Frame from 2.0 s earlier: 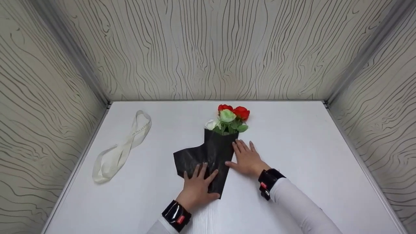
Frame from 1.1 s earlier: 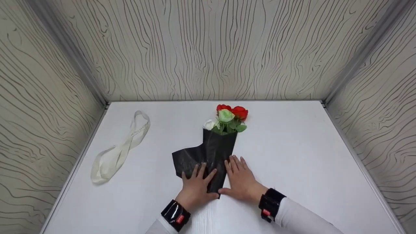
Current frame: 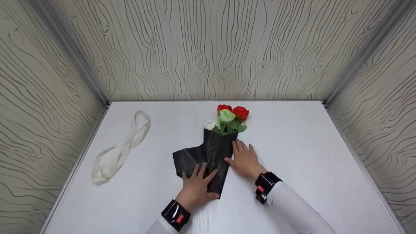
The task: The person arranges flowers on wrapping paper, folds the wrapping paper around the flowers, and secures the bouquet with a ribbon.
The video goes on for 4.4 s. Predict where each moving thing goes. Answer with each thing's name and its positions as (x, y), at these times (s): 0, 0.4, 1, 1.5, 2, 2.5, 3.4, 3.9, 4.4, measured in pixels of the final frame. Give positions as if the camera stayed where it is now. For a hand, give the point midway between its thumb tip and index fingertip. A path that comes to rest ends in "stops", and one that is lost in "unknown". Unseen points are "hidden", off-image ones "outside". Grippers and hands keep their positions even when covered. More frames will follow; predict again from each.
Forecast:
rose bouquet in black wrapping paper: (216, 147) (216, 147) (220, 146) (249, 136) (268, 126) stops
cream ribbon: (123, 149) (123, 149) (123, 149) (123, 149) (123, 149) (123, 149) (123, 149) (129, 149) (176, 154)
left hand: (223, 187) (216, 181) (208, 181) (207, 184) (207, 184) (207, 183) (149, 161) (148, 168) (200, 182)
right hand: (234, 156) (217, 179) (217, 182) (240, 168) (253, 152) (254, 146) (276, 158) (277, 160) (254, 163)

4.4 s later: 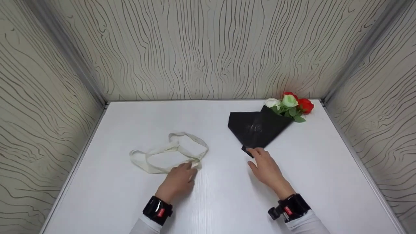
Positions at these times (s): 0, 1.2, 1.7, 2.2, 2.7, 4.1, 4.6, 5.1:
cream ribbon: (174, 153) (197, 167) (213, 172) (221, 170) (218, 174) (223, 140) (222, 125) (222, 123)
left hand: (198, 181) (187, 172) (226, 175) (222, 179) (219, 178) (142, 148) (107, 132) (94, 132)
right hand: (253, 161) (242, 177) (227, 181) (232, 174) (229, 181) (313, 144) (352, 126) (371, 122)

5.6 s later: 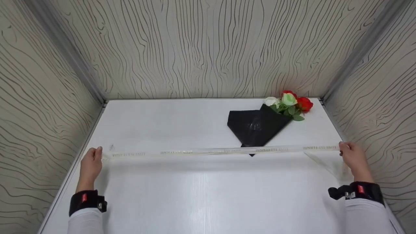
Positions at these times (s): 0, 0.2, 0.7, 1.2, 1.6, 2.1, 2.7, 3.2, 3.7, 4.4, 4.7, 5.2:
rose bouquet in black wrapping paper: (266, 121) (266, 121) (266, 121) (266, 121) (266, 121) (266, 121) (266, 120) (264, 120) (262, 120) (259, 122) (257, 120) (247, 115)
cream ribbon: (220, 151) (220, 156) (219, 164) stops
left hand: (106, 156) (111, 160) (116, 167) (122, 159) (163, 160) (200, 170) (201, 171) (201, 172) (200, 171) (201, 167) (203, 158) (228, 152)

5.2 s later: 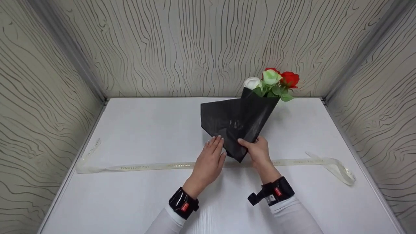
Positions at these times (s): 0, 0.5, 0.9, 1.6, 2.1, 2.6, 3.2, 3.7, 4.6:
rose bouquet in black wrapping paper: (248, 115) (244, 115) (241, 114) (223, 119) (220, 121) (216, 120) (219, 131) (219, 145) (221, 147)
left hand: (229, 152) (226, 153) (225, 149) (215, 139) (220, 144) (218, 145) (220, 152) (218, 164) (217, 164)
right hand: (248, 143) (241, 143) (236, 145) (225, 154) (224, 157) (228, 157) (233, 160) (233, 171) (235, 166)

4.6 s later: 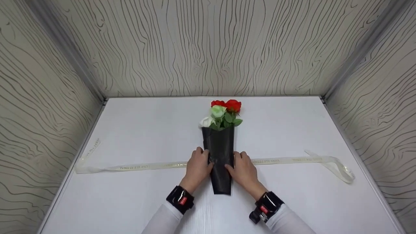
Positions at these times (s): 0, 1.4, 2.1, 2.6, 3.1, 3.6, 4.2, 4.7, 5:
rose bouquet in black wrapping paper: (220, 146) (219, 137) stops
cream ribbon: (255, 161) (255, 161) (255, 161) (255, 161) (236, 151) stops
left hand: (216, 163) (220, 163) (170, 158) (134, 172) (129, 174) (129, 174) (131, 157) (141, 150) (145, 146)
right hand: (235, 165) (231, 163) (271, 159) (303, 164) (322, 169) (321, 166) (321, 156) (314, 151) (316, 147)

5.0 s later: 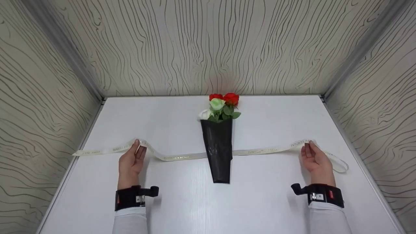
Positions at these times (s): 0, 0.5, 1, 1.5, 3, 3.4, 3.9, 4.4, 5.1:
cream ribbon: (236, 153) (236, 152) (236, 152) (236, 152) (237, 150) (236, 150) (236, 150) (237, 147) (239, 143)
left hand: (144, 146) (147, 143) (147, 142) (145, 133) (217, 118) (227, 124) (227, 126) (220, 129) (217, 126)
right hand: (316, 147) (315, 143) (315, 141) (320, 133) (244, 109) (230, 117) (227, 121) (237, 122) (237, 119)

